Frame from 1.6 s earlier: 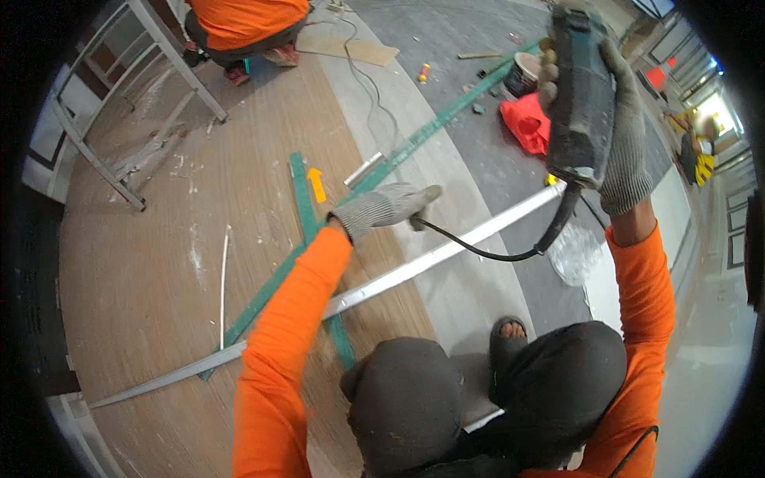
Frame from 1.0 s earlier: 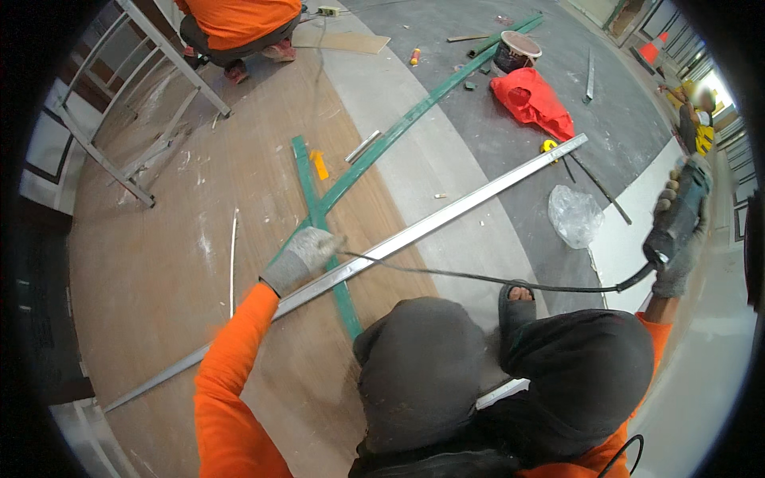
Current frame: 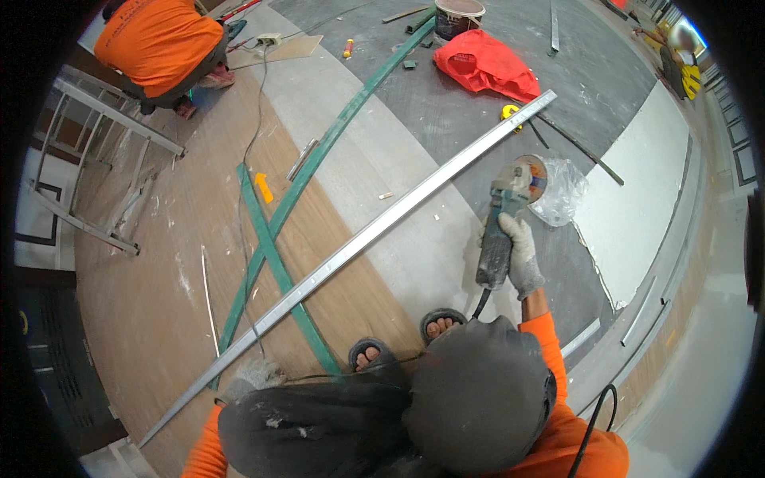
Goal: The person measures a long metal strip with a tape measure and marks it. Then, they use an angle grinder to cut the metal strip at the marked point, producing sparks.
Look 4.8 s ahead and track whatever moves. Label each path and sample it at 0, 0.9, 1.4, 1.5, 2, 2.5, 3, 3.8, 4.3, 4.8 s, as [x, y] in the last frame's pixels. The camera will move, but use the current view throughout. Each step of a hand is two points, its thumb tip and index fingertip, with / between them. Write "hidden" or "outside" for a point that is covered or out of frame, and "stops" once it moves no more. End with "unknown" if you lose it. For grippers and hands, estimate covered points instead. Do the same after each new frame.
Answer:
corded angle grinder: [504, 221] [525, 213] [504, 213] [496, 215] [472, 220] [488, 241] [496, 241] [507, 255] [515, 256] [536, 269]
left hand: [280, 377]/[278, 367] [519, 268]/[498, 249] [492, 238]/[492, 211] [483, 227]/[493, 208] [444, 197]/[470, 193] [465, 206]/[492, 205] [476, 215]/[502, 216] [491, 224]/[516, 235] [497, 230]/[524, 243] [524, 242]/[550, 254]
right hand: [502, 217]/[494, 215] [521, 216]/[519, 210] [496, 225]/[512, 207] [493, 230]/[509, 205] [499, 223]/[513, 206] [518, 218]/[511, 165] [529, 240]/[519, 166] [545, 269]/[525, 179] [542, 234]/[533, 187] [578, 247]/[565, 205]

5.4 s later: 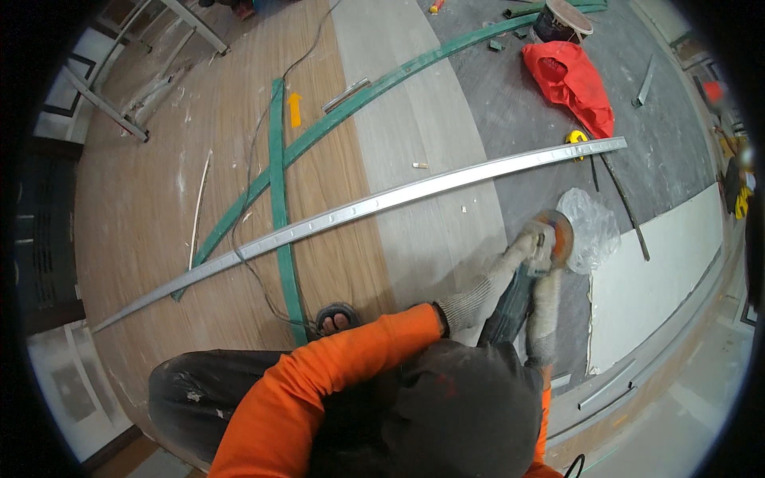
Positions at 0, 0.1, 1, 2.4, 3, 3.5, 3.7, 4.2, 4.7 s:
corded angle grinder: [526, 272] [519, 260] [562, 244] [538, 204] [486, 209] stops
long silver metal strip: [351, 212] [351, 212] [351, 212] [351, 212] [338, 218] [344, 226] stops
left hand: [523, 238]/[534, 251] [520, 223]/[515, 232] [540, 305]/[535, 281] [502, 266]/[500, 233] [400, 216]/[382, 197] [410, 219]/[388, 204] [410, 219]/[388, 204] stops
right hand: [534, 275]/[548, 249] [504, 290]/[514, 265] [573, 261]/[554, 245] [522, 218]/[528, 212] [479, 228]/[481, 220] stops

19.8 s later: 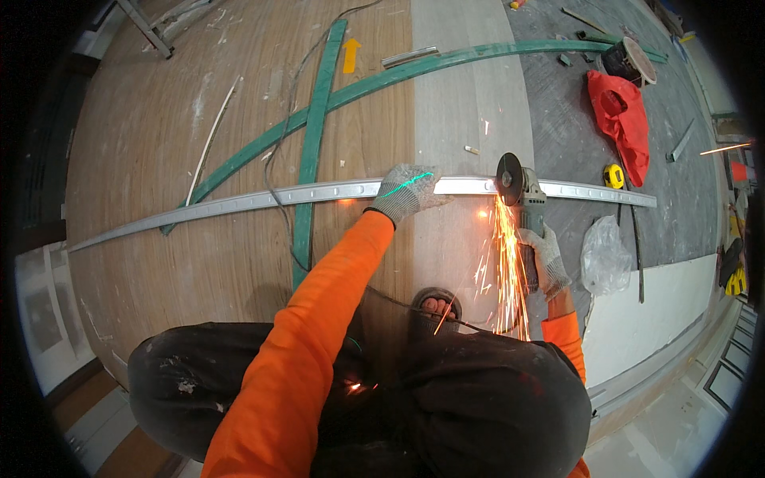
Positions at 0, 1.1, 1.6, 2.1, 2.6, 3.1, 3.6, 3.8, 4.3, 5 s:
right hand: [519, 232]/[519, 221] [518, 235]/[518, 227] [518, 235]/[520, 228] [535, 235]/[534, 229] [532, 236]/[533, 229] [519, 237]/[523, 230] stops

